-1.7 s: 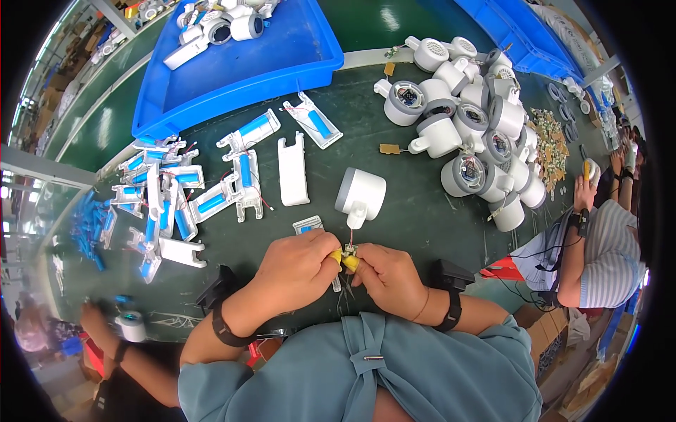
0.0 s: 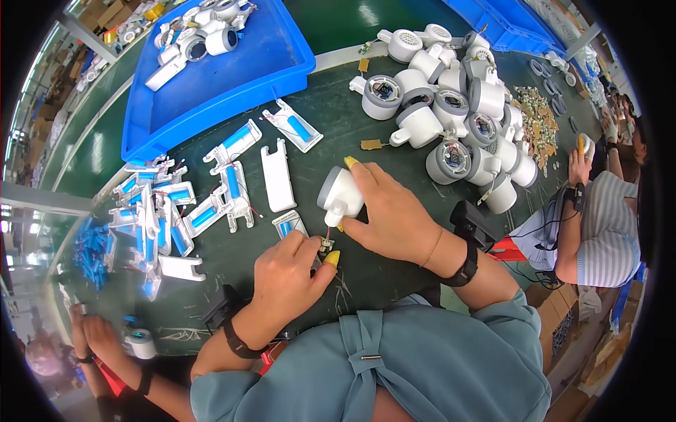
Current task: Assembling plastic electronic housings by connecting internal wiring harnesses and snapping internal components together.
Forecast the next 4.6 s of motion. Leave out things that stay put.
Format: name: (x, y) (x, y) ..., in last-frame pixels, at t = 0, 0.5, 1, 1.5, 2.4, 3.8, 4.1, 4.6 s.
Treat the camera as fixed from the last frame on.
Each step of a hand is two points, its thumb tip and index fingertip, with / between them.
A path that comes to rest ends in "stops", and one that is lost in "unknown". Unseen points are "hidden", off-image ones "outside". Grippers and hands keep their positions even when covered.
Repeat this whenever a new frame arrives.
white round housing with grey rim: (341, 193) (371, 220) (370, 222) (371, 222) (133, 295) hidden hidden hidden
white handle shell with blue battery: (290, 227) (309, 234) (308, 234) (308, 234) hidden hidden hidden hidden
white round housing with grey rim: (381, 96) (381, 96) (381, 96) (381, 96) (381, 96) (364, 96) (319, 127) (321, 141)
white handle shell with blue battery: (294, 127) (294, 127) (294, 127) (294, 127) (294, 127) (316, 208) (318, 258) (332, 265)
left hand: (325, 262)/(319, 245) (335, 274)/(337, 256) (333, 276)/(336, 257) (335, 275)/(337, 258) (120, 322)/(114, 313) (278, 216)/(283, 202) (280, 280)/(290, 269) (331, 312)/(339, 304)
right hand: (353, 219)/(352, 166) (367, 246)/(387, 193) (368, 246)/(387, 193) (373, 247)/(388, 195) (373, 258)/(369, 215) (328, 99)/(332, 88) (307, 182)/(308, 176) (339, 195)/(346, 173)

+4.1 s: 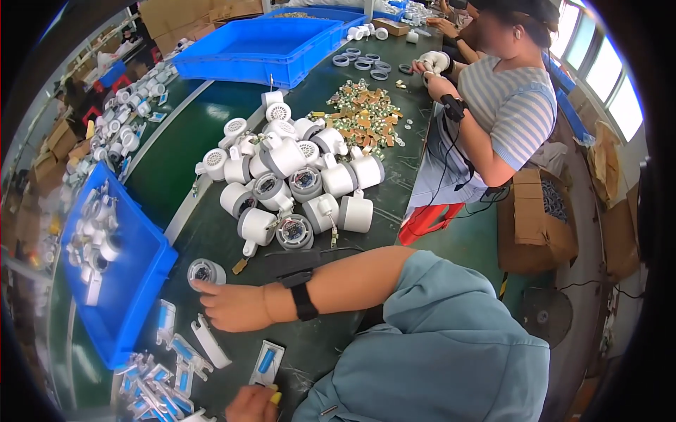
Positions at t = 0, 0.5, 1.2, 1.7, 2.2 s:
white round housing with grey rim: (206, 276) (209, 289) (211, 289) (234, 304) (237, 304)
white handle shell with blue battery: (266, 365) (277, 363) (255, 348) (235, 343) (236, 342)
left hand: (254, 393)/(254, 383) (304, 392)/(306, 384) (276, 378)/(273, 366) (264, 359)/(258, 349) (268, 359)/(260, 349)
right hand: (228, 317)/(227, 312) (252, 312)/(242, 296) (262, 307)/(263, 308) (279, 339)/(275, 347) (283, 343)/(285, 352)

